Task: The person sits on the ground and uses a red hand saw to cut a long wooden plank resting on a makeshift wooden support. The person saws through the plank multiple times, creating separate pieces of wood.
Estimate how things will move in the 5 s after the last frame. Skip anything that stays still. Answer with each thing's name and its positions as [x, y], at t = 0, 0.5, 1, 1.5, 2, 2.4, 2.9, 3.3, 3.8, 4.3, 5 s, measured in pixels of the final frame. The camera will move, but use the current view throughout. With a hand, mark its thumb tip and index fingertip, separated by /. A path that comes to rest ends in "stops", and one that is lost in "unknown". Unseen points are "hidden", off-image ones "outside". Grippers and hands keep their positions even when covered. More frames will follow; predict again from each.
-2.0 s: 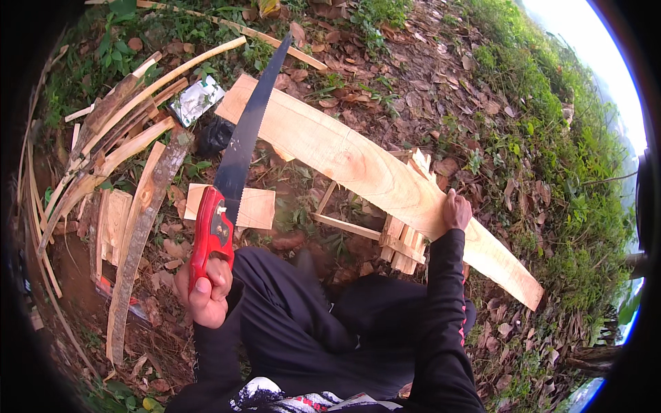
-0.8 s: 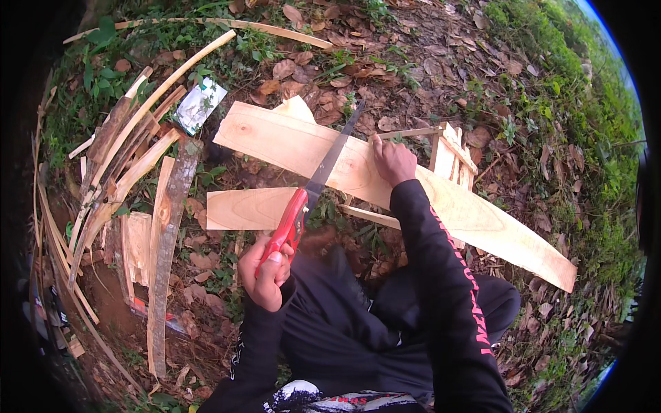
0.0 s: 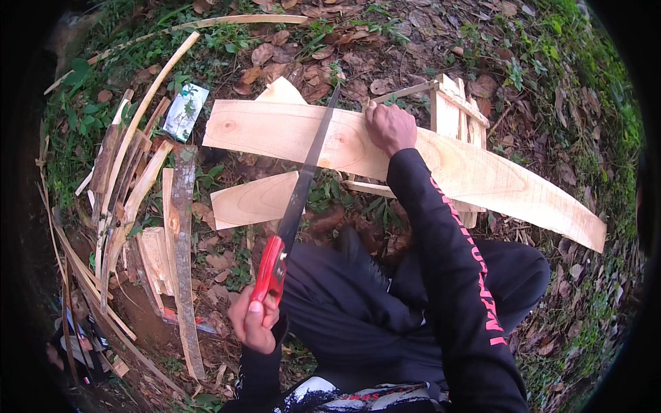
red-handled hand saw: [295, 206] [379, 151] [347, 326] outside outside outside [308, 284] [370, 133] [374, 132] [382, 137] [366, 197]
long wooden plank: [423, 160] [485, 178] [533, 289] [446, 126] [446, 126] [446, 126] [449, 191] [453, 163] [444, 157] [450, 158] [449, 154]
left hand: [254, 293]/[271, 300] [331, 233]/[345, 243] [284, 368]/[302, 372] outside outside outside [287, 363]/[303, 363] [332, 204]/[340, 225] [335, 183]/[347, 207] [350, 197]/[357, 219] [337, 285]/[350, 289]
right hand: [375, 104]/[383, 123] [409, 108]/[410, 127] [527, 289]/[534, 277] [483, 404]/[483, 403] outside unknown

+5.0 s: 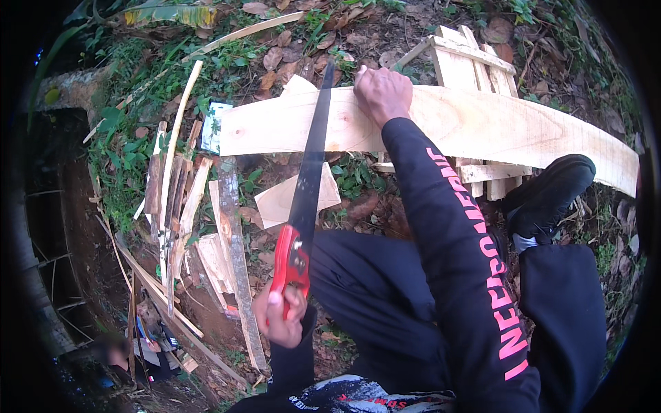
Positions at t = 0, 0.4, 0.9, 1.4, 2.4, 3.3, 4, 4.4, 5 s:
red-handled hand saw: [306, 196] [306, 164] [299, 150] [308, 143] [306, 143] [290, 115] [307, 187] [294, 124] [309, 170]
long wooden plank: [444, 121] [440, 124] [436, 122] [442, 123] [436, 130] [422, 124] [434, 125] [425, 124] [441, 123]
left hand: [271, 281]/[296, 286] [266, 237]/[289, 250] [272, 217]/[291, 235] [277, 211]/[296, 228] [290, 201]/[304, 219] [276, 160]/[291, 181] [280, 264]/[301, 271] [279, 197]/[298, 214] [275, 252]/[297, 260]
right hand: [366, 70]/[376, 88] [359, 73]/[369, 89] [358, 71]/[369, 90] [366, 70]/[373, 88] [361, 79]/[369, 94] [352, 76]/[361, 92] [364, 77]/[372, 90] [353, 74]/[362, 89] [362, 72]/[368, 87]

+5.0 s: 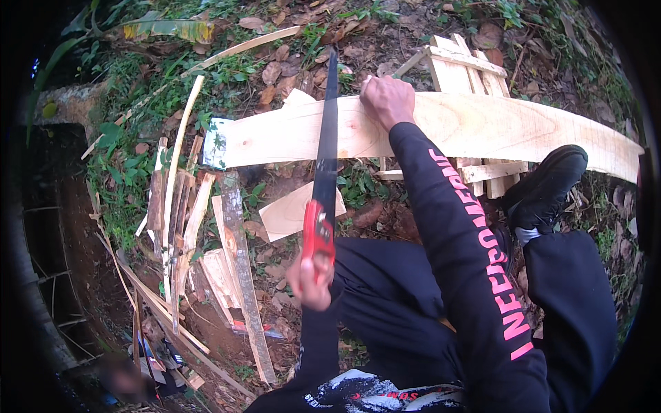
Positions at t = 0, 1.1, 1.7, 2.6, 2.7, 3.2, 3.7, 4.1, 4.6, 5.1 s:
red-handled hand saw: [325, 176] [334, 189] [334, 185] [335, 179] [333, 194] [331, 191] [330, 187] [333, 161] [331, 179] [322, 181]
left hand: [298, 258]/[319, 264] [320, 277]/[336, 279] [317, 271]/[336, 272] [318, 260]/[336, 263] [316, 282]/[336, 284] [317, 280]/[335, 281] [314, 273]/[336, 275] [321, 242]/[338, 246] [321, 263]/[339, 266] [311, 268]/[329, 271]

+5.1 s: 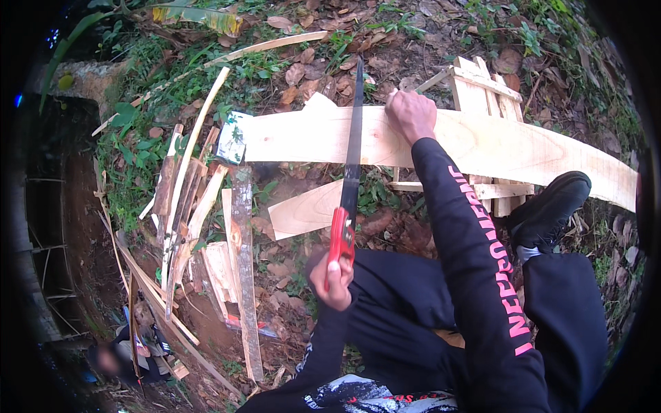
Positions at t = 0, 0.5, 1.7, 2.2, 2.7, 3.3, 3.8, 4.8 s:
red-handled hand saw: [350, 181] [350, 185] [360, 125] [358, 124] [357, 118] [361, 148] [360, 147] [273, 163]
long wooden plank: [454, 141] [452, 140] [453, 138] [454, 139] [452, 137] [454, 146] [454, 141] [442, 135]
left hand: [332, 262]/[347, 267] [332, 262]/[348, 265] [343, 170]/[356, 182] [341, 187]/[354, 197] [344, 167]/[356, 182] [341, 208]/[355, 218] [344, 208]/[356, 218] [274, 235]/[291, 234]
right hand: [395, 93]/[401, 108] [390, 93]/[396, 106] [396, 95]/[397, 104] [394, 94]/[398, 106] [391, 95]/[394, 108] [399, 99]/[402, 108] [395, 93]/[400, 106] [387, 87]/[395, 93]

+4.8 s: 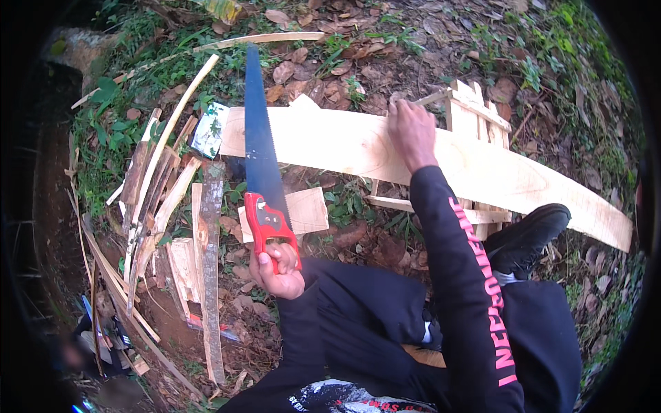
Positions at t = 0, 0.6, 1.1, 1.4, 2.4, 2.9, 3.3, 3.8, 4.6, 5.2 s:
red-handled hand saw: [262, 173] [277, 162] [319, 184] [333, 188] [342, 166] [354, 158] [356, 127] [380, 120] [360, 206] [369, 172]
long wooden plank: [442, 162] [420, 146] [448, 166] [452, 163] [445, 161] [453, 163] [447, 155] [456, 157] [461, 157] [463, 161]
left hand: [258, 255]/[276, 254] [268, 234]/[284, 236] [290, 270]/[306, 275] [306, 274]/[319, 276] [314, 232]/[326, 245] [325, 216]/[335, 230] [332, 162]/[340, 184] [358, 159]/[363, 180] [335, 289]/[345, 294] [344, 233]/[353, 242]
right hand: [394, 104]/[399, 111] [402, 114]/[404, 112] [403, 121]/[410, 126] [383, 113]/[390, 120] [380, 112]/[387, 126] [389, 111]/[396, 124] [383, 109]/[389, 123] [395, 107]/[399, 120] [393, 106]/[398, 122] [403, 110]/[402, 127]

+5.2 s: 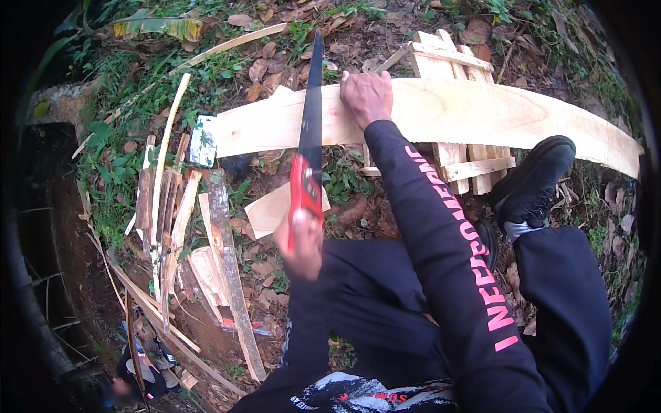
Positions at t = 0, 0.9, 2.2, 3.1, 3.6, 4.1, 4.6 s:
red-handled hand saw: [309, 147] [320, 184] [256, 252] [226, 335] [284, 303] [306, 253] [310, 242]
long wooden plank: [429, 110] [435, 106] [414, 175] [434, 198] [427, 234] [446, 191] [442, 179]
left hand: [295, 212]/[311, 219] [309, 275]/[324, 282] [266, 291]/[281, 300] [238, 371]/[260, 372] [301, 347]/[311, 346] [301, 316]/[319, 323] [303, 298]/[318, 310]
right hand: [347, 76]/[354, 93] [348, 73]/[357, 93] [400, 144]/[418, 126] [472, 140]/[486, 150] [426, 180]/[440, 176] [353, 152]/[372, 167] [363, 138]/[377, 154]

